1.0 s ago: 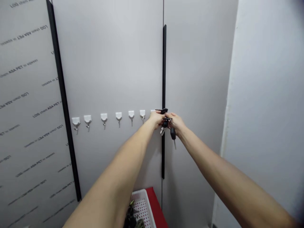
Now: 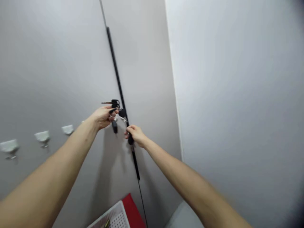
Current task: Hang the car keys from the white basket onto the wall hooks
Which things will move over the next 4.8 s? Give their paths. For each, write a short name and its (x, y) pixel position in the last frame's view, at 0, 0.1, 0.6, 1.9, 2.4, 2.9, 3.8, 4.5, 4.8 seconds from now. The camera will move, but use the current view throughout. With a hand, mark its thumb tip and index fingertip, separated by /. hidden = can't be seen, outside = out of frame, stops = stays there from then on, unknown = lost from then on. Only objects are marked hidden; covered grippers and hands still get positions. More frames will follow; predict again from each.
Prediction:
bunch of black car keys and fobs: (118, 115) (118, 145) outside hidden hidden hidden hidden hidden hidden
left hand: (117, 116)/(118, 115) (114, 142)/(116, 140) outside unknown
right hand: (127, 129)/(127, 131) (126, 145)/(126, 147) (100, 224)/(97, 226) outside (59, 162)/(56, 192) (46, 152)/(44, 182) (54, 176)/(50, 206) outside outside

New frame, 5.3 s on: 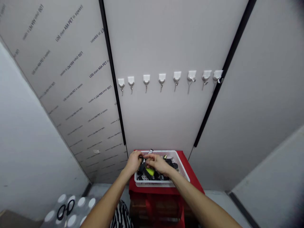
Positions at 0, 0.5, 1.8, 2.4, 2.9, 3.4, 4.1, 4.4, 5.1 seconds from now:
lanyard keychain with neon yellow tag: (148, 168) (147, 153) (115, 116) (120, 119) (124, 119) stops
black key fob with leather strap: hidden hidden (147, 162) (147, 162) (147, 162) (149, 164) (150, 159) (148, 153) (134, 114)
left hand: (140, 160)/(144, 158) (149, 142)/(150, 143) (114, 102)/(117, 102) (119, 110)/(119, 109) (142, 165)/(145, 161) (142, 170)/(143, 171) unknown
right hand: (146, 163)/(143, 158) (148, 137)/(147, 140) (118, 90)/(122, 90) (122, 98)/(125, 100) (152, 168)/(150, 164) (151, 170)/(148, 169) (149, 155)/(146, 154) (148, 140)/(146, 141) (130, 91)/(130, 95)

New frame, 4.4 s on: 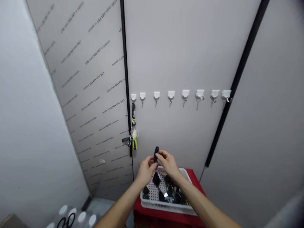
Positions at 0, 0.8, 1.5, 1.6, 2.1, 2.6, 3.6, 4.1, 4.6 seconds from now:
black key fob with leather strap: (156, 168) (143, 126) (142, 121) (142, 126) stops
bunch of brass keys on large ring: hidden hidden hidden hidden (172, 181) (164, 183) (164, 171) (157, 170) (155, 126)
left hand: (157, 163)/(158, 159) (144, 114)/(145, 115) (142, 130)/(141, 123) (145, 143)/(145, 136) (161, 193)/(164, 188) (159, 186)/(161, 181) (162, 164)/(164, 167) (157, 160)/(160, 164) (154, 127)/(153, 122)
right hand: (156, 154)/(154, 155) (141, 105)/(141, 109) (149, 124)/(148, 124) (155, 142)/(154, 142) (178, 184)/(174, 180) (164, 178)/(161, 178) (171, 156)/(170, 153) (160, 164)/(158, 166) (157, 117)/(157, 119)

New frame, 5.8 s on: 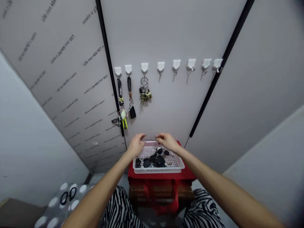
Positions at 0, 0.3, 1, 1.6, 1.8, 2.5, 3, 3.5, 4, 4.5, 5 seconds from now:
small bunch of black-headed keys: hidden hidden (152, 154) (151, 152) (151, 150) (163, 144) (154, 125) (156, 96) (159, 81) (160, 86) (160, 86)
left hand: (143, 141)/(145, 135) (153, 161)/(153, 155) (147, 156)/(149, 153) (148, 149)/(149, 146) (148, 146)/(150, 144) (162, 149)/(161, 145) unknown
right hand: (157, 137)/(154, 137) (160, 155)/(158, 155) (161, 151)/(159, 150) (157, 149)/(155, 149) (156, 150)/(153, 146) (167, 142)/(166, 142) (163, 119)/(161, 118) (167, 85)/(164, 86) (166, 71)/(163, 72) (163, 126)/(160, 125) (163, 157)/(160, 155)

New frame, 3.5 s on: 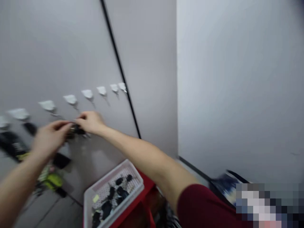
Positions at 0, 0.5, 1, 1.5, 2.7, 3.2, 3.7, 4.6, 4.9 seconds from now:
small bunch of black-headed keys: (77, 130) (78, 113) (82, 117) stops
small bunch of black-headed keys: hidden hidden hidden (115, 190) (107, 183) (97, 117) (97, 111) stops
right hand: (75, 120)/(75, 121) (73, 105)/(71, 107) (101, 156)/(98, 156) (118, 188)/(117, 186) (103, 177)/(104, 182) (90, 112)/(91, 115) (94, 104)/(95, 106) (122, 184)/(119, 184) (119, 198)/(116, 195)

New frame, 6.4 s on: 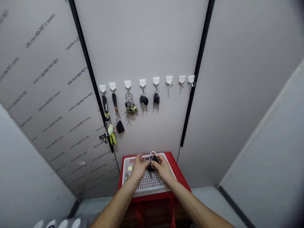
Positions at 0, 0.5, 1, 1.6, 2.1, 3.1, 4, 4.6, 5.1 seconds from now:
black keys with metal clip: (150, 164) (150, 159) (146, 149) (164, 129) (169, 100) (170, 106) (166, 106) stops
black and silver keys on ring: hidden hidden hidden hidden (163, 130) hidden (161, 152) (164, 152) (165, 142)
pair of black car keys on ring: (156, 160) (159, 164) (158, 168) stops
left hand: (149, 160)/(144, 155) (148, 154)/(149, 153) (148, 144)/(150, 145) (163, 124)/(164, 122) (164, 114)/(167, 112) unknown
right hand: (152, 161)/(152, 156) (153, 158)/(153, 154) (156, 156)/(154, 150) (165, 119)/(163, 124) (172, 84)/(169, 89) (171, 90)/(169, 95) (165, 156)/(162, 154) (170, 151)/(166, 152) (170, 137)/(170, 135)

